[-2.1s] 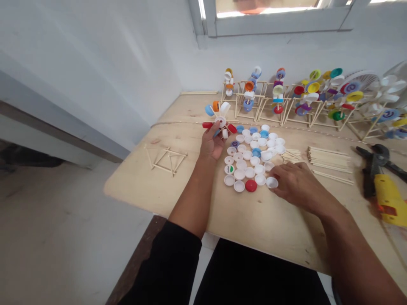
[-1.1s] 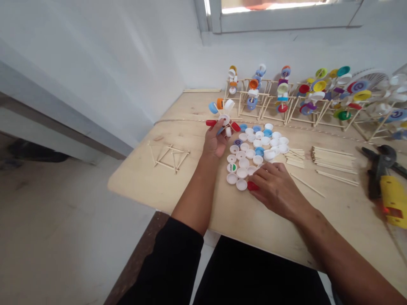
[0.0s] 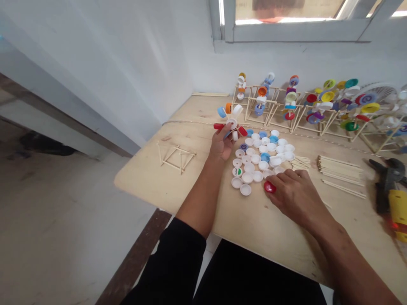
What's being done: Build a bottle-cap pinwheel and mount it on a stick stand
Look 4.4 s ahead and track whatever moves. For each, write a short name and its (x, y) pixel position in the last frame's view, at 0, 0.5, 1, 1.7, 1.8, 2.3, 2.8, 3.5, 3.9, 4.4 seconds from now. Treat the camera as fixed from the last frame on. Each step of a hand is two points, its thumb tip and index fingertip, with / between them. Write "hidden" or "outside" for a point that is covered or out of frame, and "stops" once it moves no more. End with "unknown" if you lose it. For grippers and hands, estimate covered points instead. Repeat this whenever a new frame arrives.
red bottle cap: (270, 187) (269, 174) (275, 174) stops
translucent white bottle cap: (245, 190) (245, 190) (249, 188) (254, 185) (257, 194) (258, 194) (276, 179) (264, 173) hidden hidden
right hand: (270, 186)/(271, 189) (270, 176)/(269, 169) (241, 193)/(231, 187) (256, 190)/(253, 197) (261, 192)/(257, 197) (257, 199)/(255, 188) (272, 184)/(270, 174) (261, 176)/(259, 167) (237, 173)/(238, 172) (240, 165)/(239, 162)

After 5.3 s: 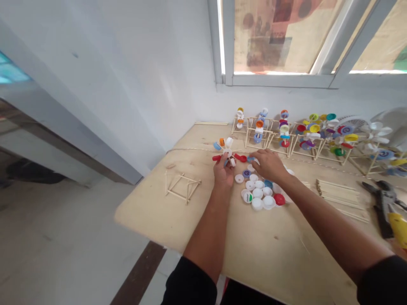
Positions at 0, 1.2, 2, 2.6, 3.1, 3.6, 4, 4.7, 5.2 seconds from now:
bottle-cap pinwheel: (228, 154) (242, 157) (249, 150) (249, 155) (244, 149) (256, 146) (239, 163) (238, 167) (232, 180)
left hand: (227, 153)/(227, 155) (242, 156)/(241, 157) (247, 150)/(248, 150) (248, 154)/(248, 154) (244, 148)/(243, 148) (255, 146)/(251, 147) (239, 162)/(237, 163) (238, 168)/(237, 170) (232, 181)/(231, 182)

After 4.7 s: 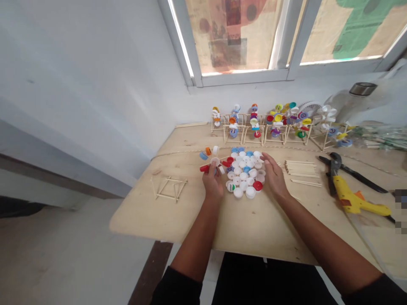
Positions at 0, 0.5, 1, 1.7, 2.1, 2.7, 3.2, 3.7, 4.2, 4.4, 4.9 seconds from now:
bottle-cap pinwheel: (215, 162) (210, 174) (213, 175) (214, 175) (215, 176) (212, 175) (213, 175) (212, 175) (212, 176) (213, 175) (215, 177)
left hand: (215, 162)/(214, 164) (210, 175)/(210, 175) (214, 176)/(212, 176) (214, 177)/(211, 177) (216, 177)/(212, 178) (214, 177)/(211, 177) (213, 177)/(211, 176) (213, 176)/(211, 176) (213, 176)/(211, 176) (213, 176)/(211, 176) (215, 177)/(215, 175)
right hand: (265, 162)/(261, 155) (264, 198)/(264, 186) (261, 197)/(260, 185) (265, 197)/(262, 185) (264, 197)/(262, 187) (264, 197)/(261, 187) (270, 175)/(267, 172) (253, 167)/(251, 167) (252, 167)/(250, 168) (251, 167)/(249, 168) (229, 172)/(227, 171)

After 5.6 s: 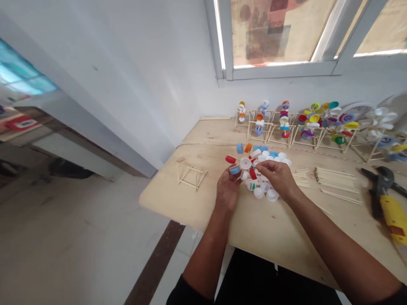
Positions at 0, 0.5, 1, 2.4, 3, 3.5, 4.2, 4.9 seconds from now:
bottle-cap pinwheel: (245, 163) (239, 171) (231, 170) stops
light blue bottle cap: hidden hidden (264, 149) (264, 149) (264, 149) (264, 149) (266, 149) (273, 143)
left hand: (227, 171)/(234, 167) (237, 175)/(237, 172) (229, 171)/(229, 170) stops
right hand: (255, 167)/(254, 170) (251, 174)/(249, 176) (268, 156)/(265, 157) (275, 155)/(273, 156) (272, 149)/(270, 150) (270, 149)/(265, 149) (276, 150)/(271, 149) (277, 143)/(274, 148)

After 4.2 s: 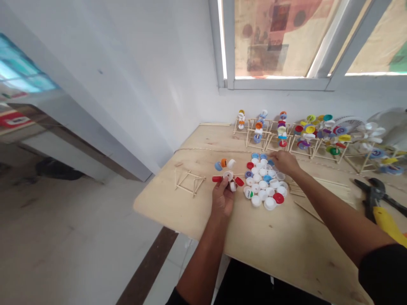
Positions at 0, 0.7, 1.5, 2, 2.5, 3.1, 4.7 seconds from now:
bottle-cap pinwheel: (228, 176) (229, 176) (267, 212) (271, 212) (268, 211) stops
yellow hot glue gun: (390, 226) (390, 226) (390, 226) (389, 232) (366, 239) (327, 249) hidden
light blue bottle cap: (264, 157) (271, 151) (288, 217) stops
left hand: (228, 177)/(227, 176) (228, 177)/(226, 176) (268, 218)/(262, 210) (274, 218)/(266, 209) (274, 218)/(264, 207) stops
right hand: (274, 158)/(269, 157) (275, 152)/(272, 156) (361, 236)/(347, 221) (399, 253)/(388, 227) unknown

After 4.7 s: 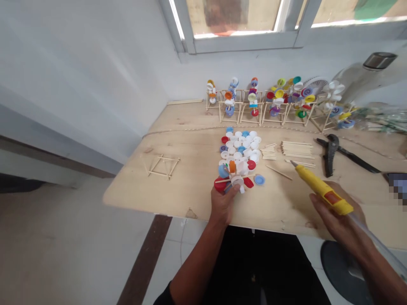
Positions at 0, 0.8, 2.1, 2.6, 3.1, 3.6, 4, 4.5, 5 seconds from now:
bottle-cap pinwheel: (236, 180) (236, 179) (237, 181) (237, 181) (237, 181) (237, 181) (238, 181) (238, 183) (219, 186)
light blue bottle cap: (259, 180) (259, 180) (260, 177) (254, 179) (253, 182) (253, 182) (252, 181) (254, 183) (235, 190)
left hand: (241, 185)/(233, 175) (239, 184)/(233, 177) (239, 186)/(232, 177) (239, 186)/(233, 176) (239, 185)/(234, 177) (238, 185)/(235, 179) (240, 185)/(236, 179) (239, 186)/(235, 180) (220, 188)/(221, 184)

